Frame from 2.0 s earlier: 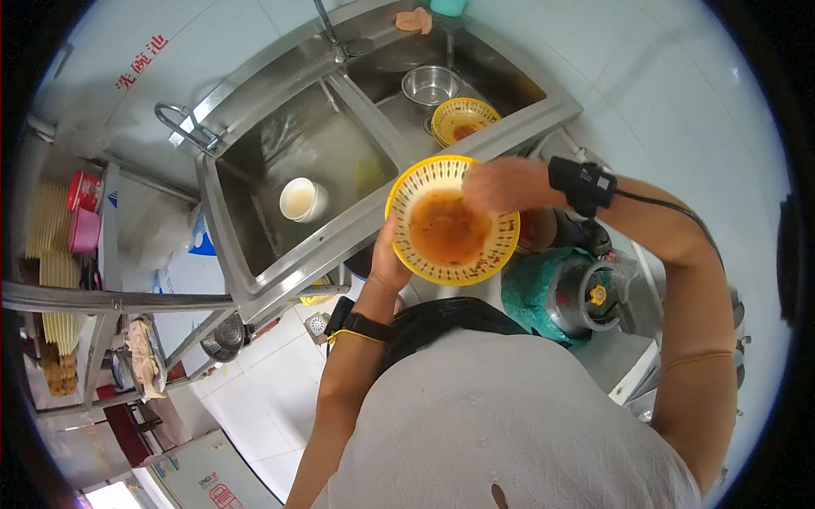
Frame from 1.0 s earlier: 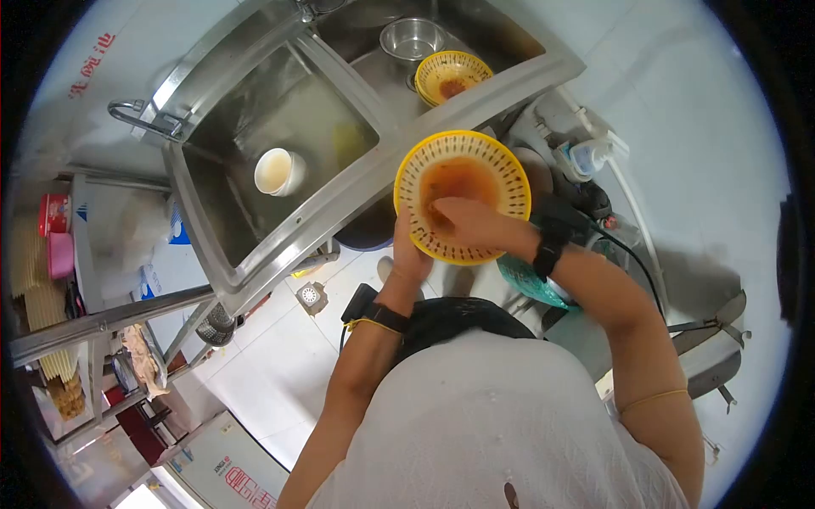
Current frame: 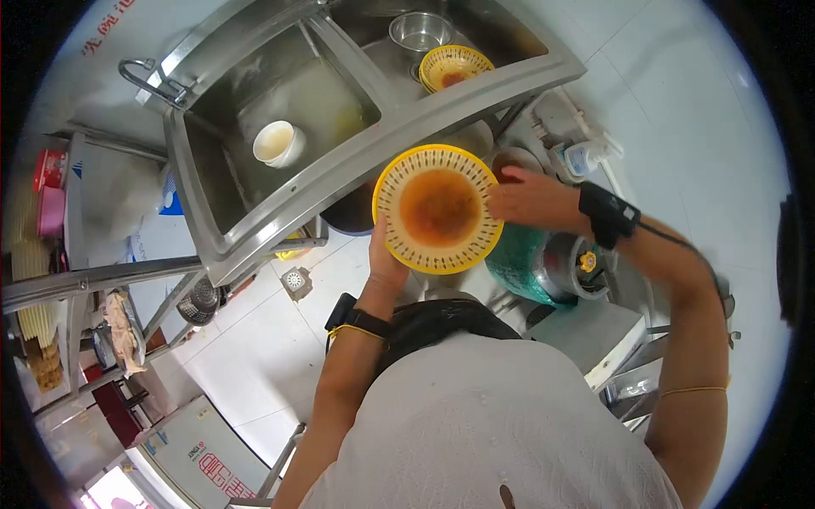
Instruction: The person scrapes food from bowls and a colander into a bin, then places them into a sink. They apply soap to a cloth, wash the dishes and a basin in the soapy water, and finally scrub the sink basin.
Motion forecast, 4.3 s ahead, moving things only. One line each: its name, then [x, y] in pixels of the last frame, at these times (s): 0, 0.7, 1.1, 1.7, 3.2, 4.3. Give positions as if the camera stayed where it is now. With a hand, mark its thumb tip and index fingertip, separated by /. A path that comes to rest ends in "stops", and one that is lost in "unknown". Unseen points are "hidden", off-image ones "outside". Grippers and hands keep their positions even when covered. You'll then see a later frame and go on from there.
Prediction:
yellow patterned bowl: [438, 209] [373, 218] [364, 210] hidden [199, 147] [185, 94]
yellow patterned bowl: [456, 70] [456, 70] [456, 70] [456, 70] hidden [453, 46]
left hand: [382, 214]/[405, 200] [365, 228]/[388, 218] [346, 243]/[363, 235] [331, 308]/[334, 303] [294, 297]/[301, 290] [312, 257]/[315, 255]
right hand: [511, 212]/[499, 210] [452, 216]/[454, 204] [426, 224]/[420, 222] [399, 188]/[399, 190] [306, 94]/[308, 91] [478, 33]/[473, 34]

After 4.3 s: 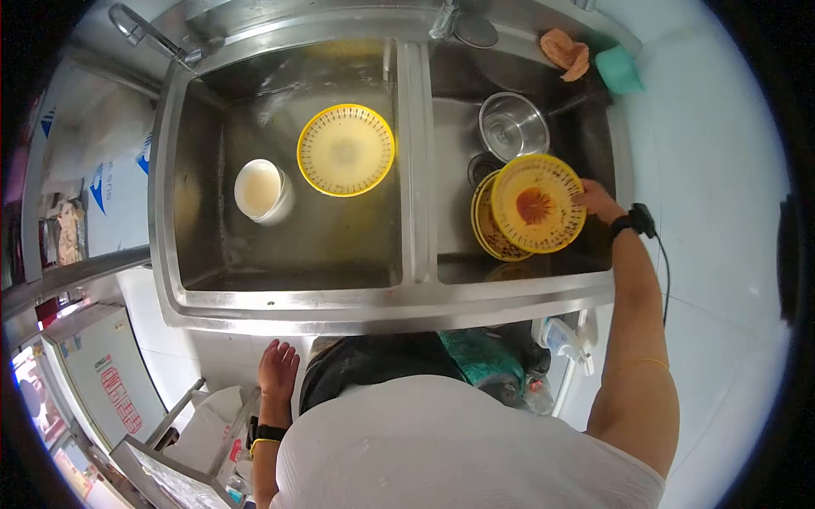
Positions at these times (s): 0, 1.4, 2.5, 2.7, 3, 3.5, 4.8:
yellow patterned bowl: [539, 204] [316, 222] [236, 310] [280, 298] [273, 328] [244, 335] [196, 349]
left hand: [272, 348]/[276, 340] [240, 374]/[242, 369] [237, 336]/[241, 291] [260, 335]/[273, 293] [255, 341]/[279, 304] [229, 339]/[245, 296] [185, 326]/[211, 286]
right hand: [573, 199]/[566, 191] [365, 191]/[357, 171] [296, 271]/[293, 262] [290, 224]/[284, 222] [262, 326]/[258, 315] [343, 275]/[319, 269] [221, 342]/[220, 327]

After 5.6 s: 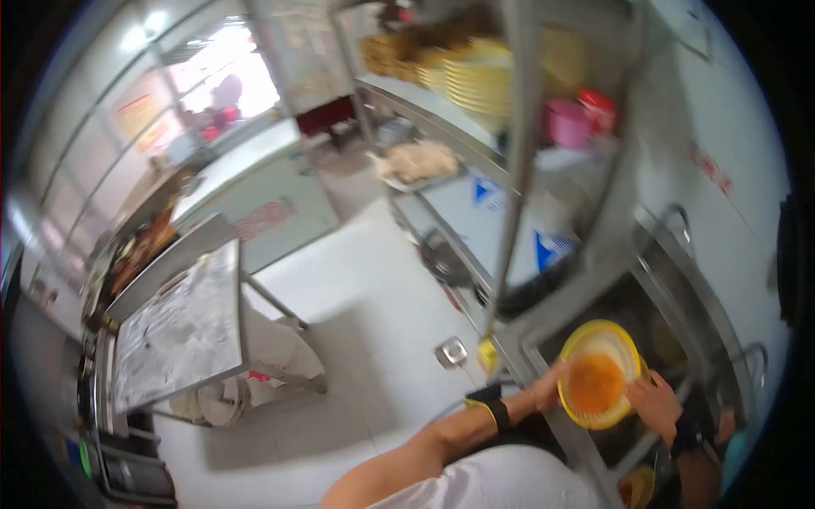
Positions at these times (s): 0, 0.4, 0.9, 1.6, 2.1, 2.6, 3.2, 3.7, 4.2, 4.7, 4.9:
yellow patterned bowl: [599, 374] [601, 375] [615, 396] [669, 464] [662, 504] [654, 505] [672, 499] [685, 401] [636, 382] [627, 363] [627, 363]
left hand: [574, 359]/[588, 360] [581, 356]/[591, 359] [596, 371]/[607, 378] [622, 405]/[624, 403] [574, 401]/[579, 398] [586, 415]/[587, 410] [573, 404]/[577, 402] [540, 384]/[546, 382] [467, 393]/[472, 389] [525, 385]/[529, 385] [533, 393]/[534, 393]
right hand: [635, 402]/[629, 391] [582, 427]/[580, 407] [621, 434]/[621, 424] [674, 489]/[673, 483] outside outside outside/[684, 506] [698, 421]/[696, 415] [645, 390]/[648, 384] [680, 456]/[682, 455] [648, 504]/[650, 505]

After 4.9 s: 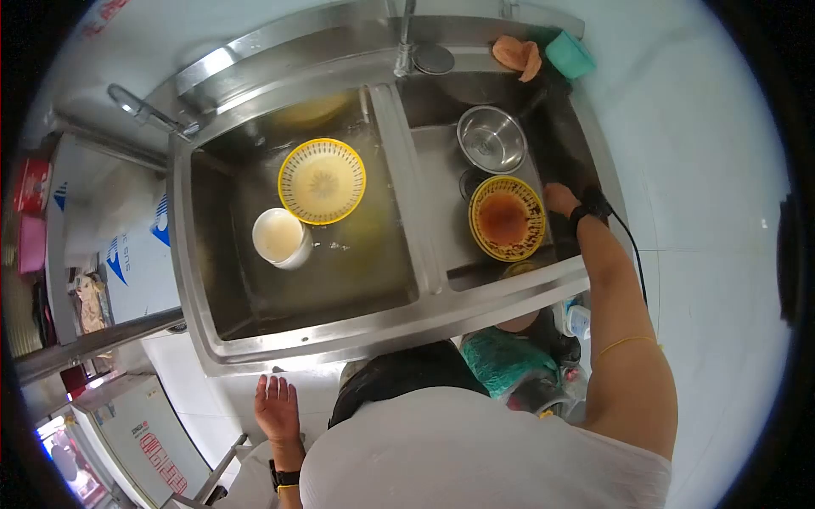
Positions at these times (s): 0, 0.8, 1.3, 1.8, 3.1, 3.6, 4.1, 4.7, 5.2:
yellow patterned bowl: [507, 219] [507, 212] [506, 206] [402, 399] [218, 475] [240, 478] [242, 480] [238, 482] [248, 479]
left hand: [260, 387]/[263, 379] [285, 381]/[289, 372] [281, 383]/[285, 374] [300, 354]/[316, 317] [230, 463]/[230, 441] [229, 452]/[238, 433] [220, 453]/[235, 432] [223, 443]/[237, 427] [235, 439]/[248, 425]
right hand: [541, 197]/[545, 193] [527, 194]/[528, 188] [545, 185]/[535, 171] [500, 222]/[469, 194] [218, 413]/[218, 407] [262, 456]/[262, 449] [236, 434]/[233, 431] [294, 459]/[291, 456] [314, 433]/[299, 431]

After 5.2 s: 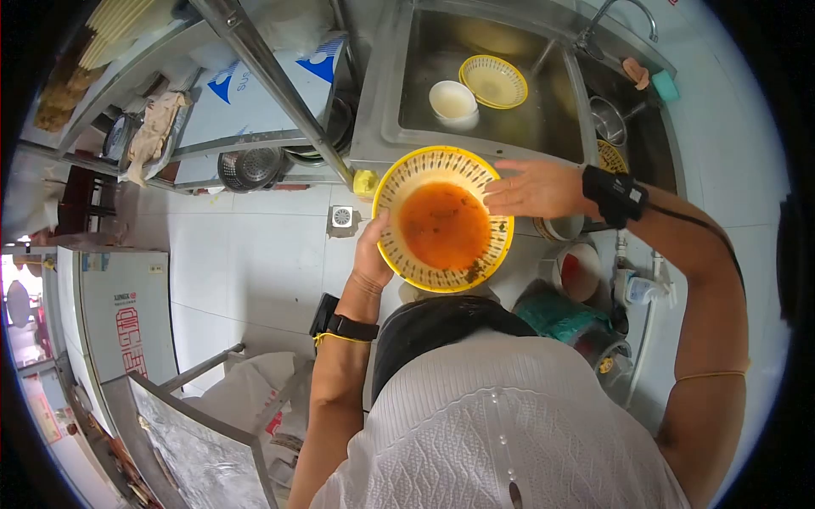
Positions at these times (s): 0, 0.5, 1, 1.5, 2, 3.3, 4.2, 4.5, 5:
yellow patterned bowl: [443, 219] [441, 205] [439, 196] [435, 200] [438, 196] [483, 203] [492, 249] [499, 271] [464, 286]
left hand: [384, 212]/[407, 204] [391, 212]/[405, 199] [382, 215]/[400, 198] [383, 213]/[400, 198] [386, 212]/[403, 197] [430, 211]/[446, 198] [411, 237]/[447, 224] [401, 261]/[443, 240] [346, 258]/[404, 236]
right hand: [519, 208]/[495, 209] [488, 272]/[466, 248] [452, 241]/[437, 231] [472, 232]/[461, 226] [472, 251]/[460, 243] [521, 268]/[501, 253] [505, 302]/[478, 280] [506, 337]/[480, 319] [462, 316]/[430, 277]

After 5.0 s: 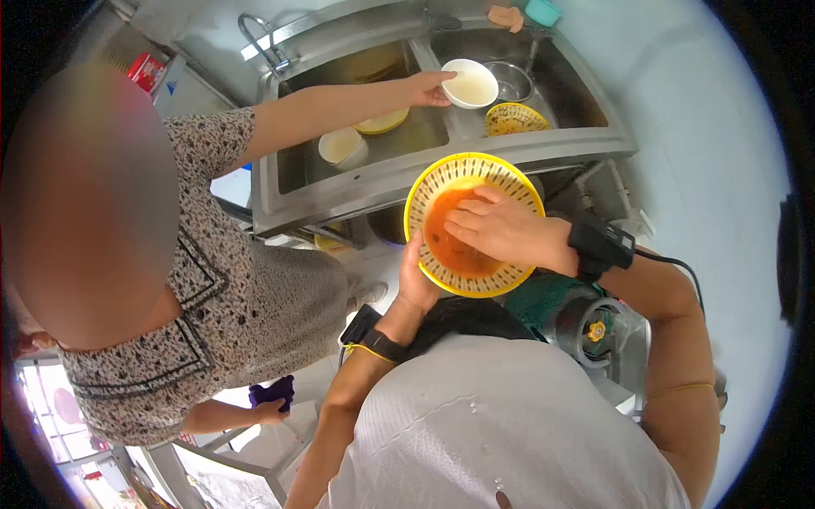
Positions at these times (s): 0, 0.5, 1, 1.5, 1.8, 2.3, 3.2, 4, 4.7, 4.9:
yellow patterned bowl: [474, 225] [489, 239] [503, 247] [503, 228] [510, 225] [497, 235] hidden [400, 237] [338, 199] [377, 145]
left hand: [416, 231]/[436, 216] [417, 226]/[452, 215] [430, 219]/[467, 211] [441, 219]/[467, 210] [455, 229]/[471, 216] [462, 252]/[472, 236] [404, 218]/[409, 220] [384, 246]/[389, 236] [320, 232]/[318, 219] [362, 159]/[354, 153]
right hand: [478, 237]/[458, 225] [455, 235]/[443, 226] [512, 195]/[494, 185] [536, 257]/[531, 258] [562, 246]/[551, 242] [580, 223]/[570, 209] [572, 250]/[566, 246] [585, 210]/[576, 206] [544, 100]/[541, 102] [543, 116]/[544, 117]

